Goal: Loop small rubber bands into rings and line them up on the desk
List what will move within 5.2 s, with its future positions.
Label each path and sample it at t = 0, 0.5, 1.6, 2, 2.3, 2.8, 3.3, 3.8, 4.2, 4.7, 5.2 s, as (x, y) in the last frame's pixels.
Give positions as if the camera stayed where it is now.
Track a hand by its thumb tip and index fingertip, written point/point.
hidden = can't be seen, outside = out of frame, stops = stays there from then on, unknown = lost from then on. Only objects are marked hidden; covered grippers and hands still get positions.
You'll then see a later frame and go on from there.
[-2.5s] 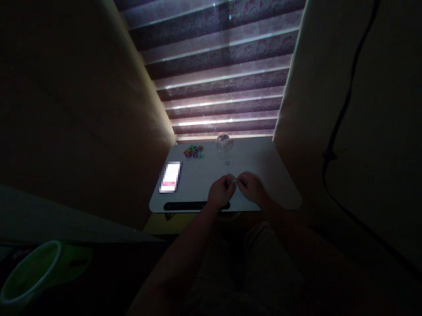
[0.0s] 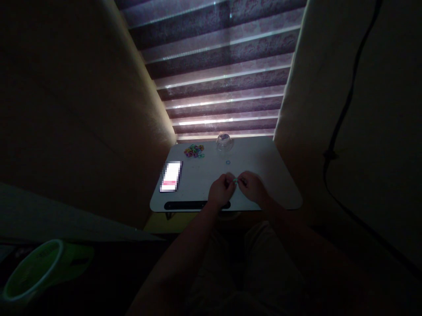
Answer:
small green rubber band ring: (236, 180) (236, 180) (236, 180) (236, 180) (236, 179) (236, 179) (236, 179) (238, 178) (239, 173) (244, 164) (244, 163)
right hand: (239, 181)/(240, 184) (239, 181)/(240, 184) (239, 181)/(240, 184) (240, 181)/(241, 184) (240, 181)/(240, 183) (240, 181)/(240, 183) (240, 181)/(240, 183) (241, 180)/(241, 181) (244, 174)/(243, 176) (243, 157)/(245, 162) unknown

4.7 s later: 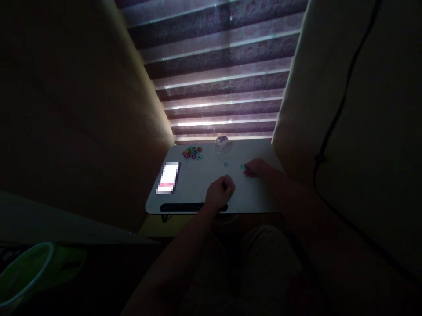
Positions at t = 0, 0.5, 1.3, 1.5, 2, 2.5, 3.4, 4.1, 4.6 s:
left hand: (231, 186)/(229, 187) (232, 185)/(230, 187) (235, 186)/(232, 178) (238, 183)/(229, 170) (240, 174)/(230, 161) (239, 174)/(228, 162) (237, 175)/(227, 161) (237, 174)/(226, 160) (226, 179)/(214, 167)

